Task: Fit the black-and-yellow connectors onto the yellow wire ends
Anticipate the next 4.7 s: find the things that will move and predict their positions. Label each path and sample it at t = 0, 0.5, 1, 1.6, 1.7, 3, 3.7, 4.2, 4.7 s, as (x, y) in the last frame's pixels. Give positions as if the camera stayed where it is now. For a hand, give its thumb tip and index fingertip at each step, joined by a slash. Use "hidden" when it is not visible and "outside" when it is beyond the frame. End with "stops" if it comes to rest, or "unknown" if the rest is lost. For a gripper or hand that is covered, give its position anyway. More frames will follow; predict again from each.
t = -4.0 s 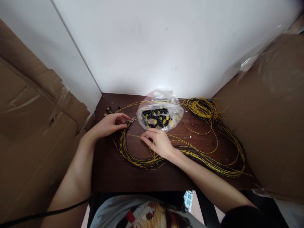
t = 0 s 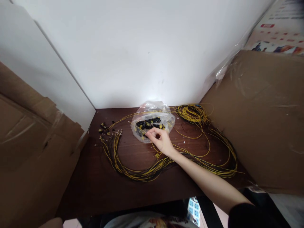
single yellow wire: (145, 133) (145, 131) (146, 130) (150, 129) (150, 130) (143, 139) (144, 139) (145, 137) (154, 140)

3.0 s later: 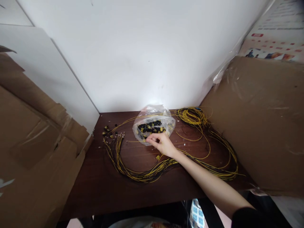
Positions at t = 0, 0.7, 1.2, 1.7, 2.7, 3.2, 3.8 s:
single yellow wire: (145, 141) (146, 141) (146, 139) (155, 142) (148, 139) (147, 127) (153, 135)
right hand: (147, 140)/(147, 143) (147, 140)/(147, 143) (148, 139)/(147, 142) (151, 137)/(149, 140) (148, 142)/(149, 145) (169, 129)/(168, 136) (161, 125)/(160, 126)

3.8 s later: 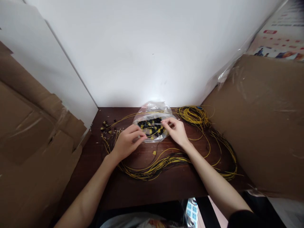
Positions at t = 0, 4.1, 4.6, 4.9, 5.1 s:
single yellow wire: (154, 132) (142, 161) (140, 159) stops
right hand: (162, 123)/(161, 123) (146, 151)/(147, 153) (147, 157)/(147, 155) (148, 154)/(148, 155) (147, 154)/(148, 155)

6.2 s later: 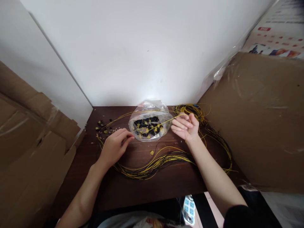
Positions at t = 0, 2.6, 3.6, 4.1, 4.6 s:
single yellow wire: (154, 127) (147, 132) (154, 130) (159, 126) (161, 130)
right hand: (191, 114)/(187, 120) (169, 116)/(168, 118) (165, 125)/(165, 131) (192, 105)/(190, 116) (188, 106)/(189, 111)

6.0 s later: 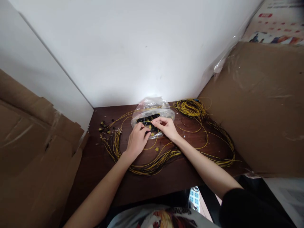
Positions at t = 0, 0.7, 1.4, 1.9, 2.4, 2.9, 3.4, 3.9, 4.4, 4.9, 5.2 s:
single yellow wire: (154, 144) (151, 148) (151, 148) (152, 149) (153, 150) (154, 151) stops
left hand: (150, 133)/(151, 131) (150, 130)/(147, 125) (152, 132)/(152, 127) (147, 127)/(148, 123) (148, 128)/(148, 123) (149, 129)/(150, 125) (150, 131)/(154, 128) (149, 130)/(152, 126) stops
right hand: (153, 123)/(152, 123) (150, 129)/(149, 128) (150, 128)/(149, 130) (152, 126)/(152, 127) (153, 126)/(154, 128) (155, 127)/(158, 131) (155, 130)/(157, 132) (153, 127)/(154, 129) (154, 127)/(156, 130) stops

